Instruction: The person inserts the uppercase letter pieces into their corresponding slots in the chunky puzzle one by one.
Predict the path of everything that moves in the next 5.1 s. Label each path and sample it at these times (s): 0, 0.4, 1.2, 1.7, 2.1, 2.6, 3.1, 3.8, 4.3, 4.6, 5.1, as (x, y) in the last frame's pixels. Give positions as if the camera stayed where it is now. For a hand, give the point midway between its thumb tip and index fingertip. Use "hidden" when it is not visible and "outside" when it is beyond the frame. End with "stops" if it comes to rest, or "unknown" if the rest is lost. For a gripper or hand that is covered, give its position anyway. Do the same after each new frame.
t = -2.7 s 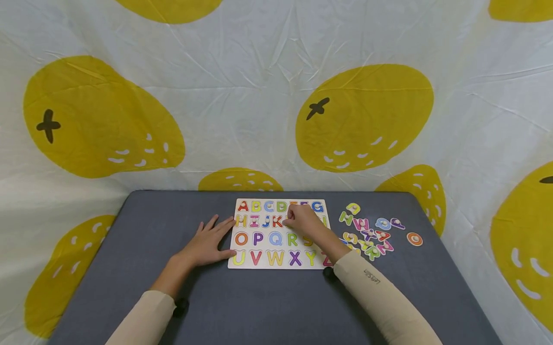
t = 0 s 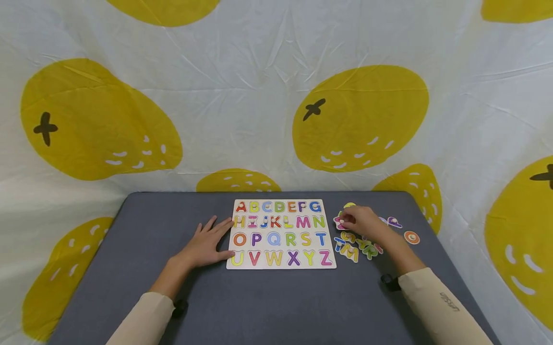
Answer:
pink letter M piece: (341, 222) (322, 224) (303, 222) stops
green letter N piece: (343, 217) (343, 217) (343, 217) (343, 217) (343, 217) (343, 217) (343, 219) (339, 219) (326, 223) (320, 222) (318, 221)
right hand: (347, 224) (328, 225) (309, 223) (311, 223) (330, 218) (354, 216) (349, 217) (347, 219) (336, 223) (328, 223) (324, 223)

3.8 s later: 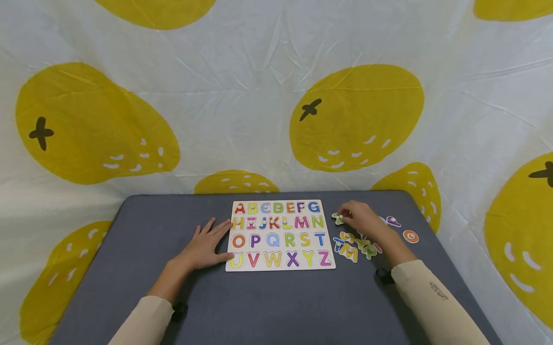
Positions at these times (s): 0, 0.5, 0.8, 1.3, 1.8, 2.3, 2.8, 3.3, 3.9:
green letter N piece: (338, 218) (325, 223) (319, 222) stops
orange letter O piece: (410, 237) (410, 237) (410, 237) (410, 237) (410, 237) (410, 237) (410, 236) (409, 235) (395, 226)
right hand: (346, 218) (335, 223) (327, 223) (323, 223) (328, 223) (366, 223) (403, 227) (414, 238) (400, 229)

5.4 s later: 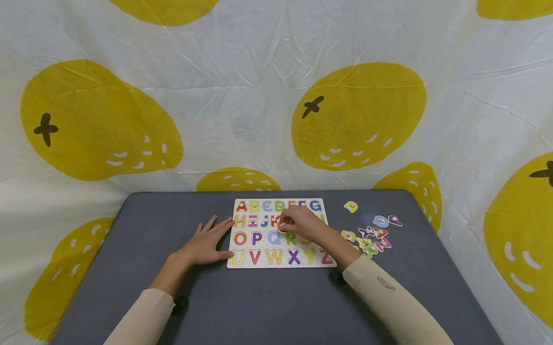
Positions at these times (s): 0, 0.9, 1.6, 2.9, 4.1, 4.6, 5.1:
orange letter O piece: (283, 225) (240, 239) stops
purple letter P piece: (395, 220) (395, 220) (395, 220) hidden (394, 221) (381, 216) (350, 219)
right hand: (285, 229) (243, 239) (244, 240) (379, 217) (401, 220) (387, 216) (357, 219)

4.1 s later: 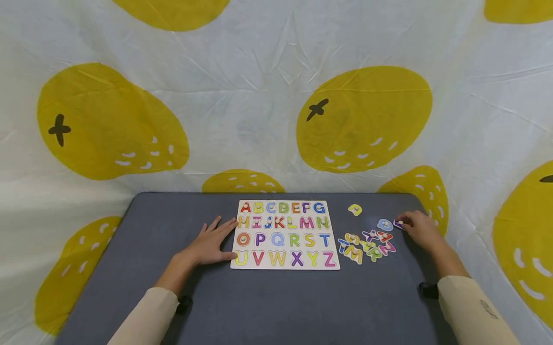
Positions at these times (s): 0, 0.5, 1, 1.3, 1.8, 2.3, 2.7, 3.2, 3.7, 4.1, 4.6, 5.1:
purple letter P piece: (399, 224) (386, 219) (354, 221) (334, 223) (294, 231) (261, 239) stops
right hand: (406, 224) (392, 220) (361, 222) (338, 224) (298, 230) (269, 239) (264, 238) (265, 236) (299, 222) (337, 219) (381, 220) (392, 225)

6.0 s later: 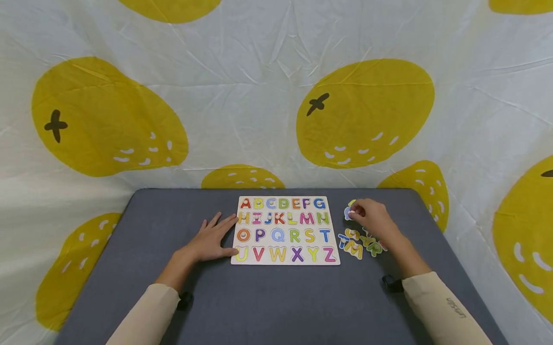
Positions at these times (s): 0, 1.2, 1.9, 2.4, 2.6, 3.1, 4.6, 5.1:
light blue letter Q piece: (350, 213) (279, 233) stops
green letter R piece: (374, 248) (374, 248) (374, 248) (374, 248) (374, 248) (374, 248) (372, 244) (350, 236)
right hand: (358, 215) (285, 232) (280, 236) (286, 233) (298, 227) (347, 217) (382, 246) (358, 235)

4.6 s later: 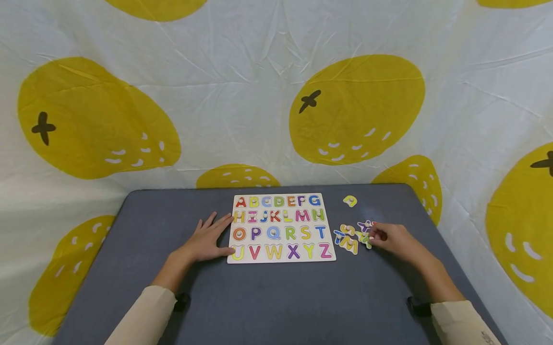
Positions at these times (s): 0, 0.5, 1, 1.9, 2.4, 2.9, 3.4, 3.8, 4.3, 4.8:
green letter R piece: (366, 240) (345, 232) (308, 232) (290, 232) stops
yellow letter S piece: (347, 229) (347, 229) (347, 229) (347, 229) (347, 229) (347, 229) (347, 229) (347, 229) (326, 230) (306, 231)
right hand: (377, 242) (353, 232) (314, 231) (293, 233) (301, 226) (340, 221) (354, 229) (354, 229) (333, 230) (313, 234)

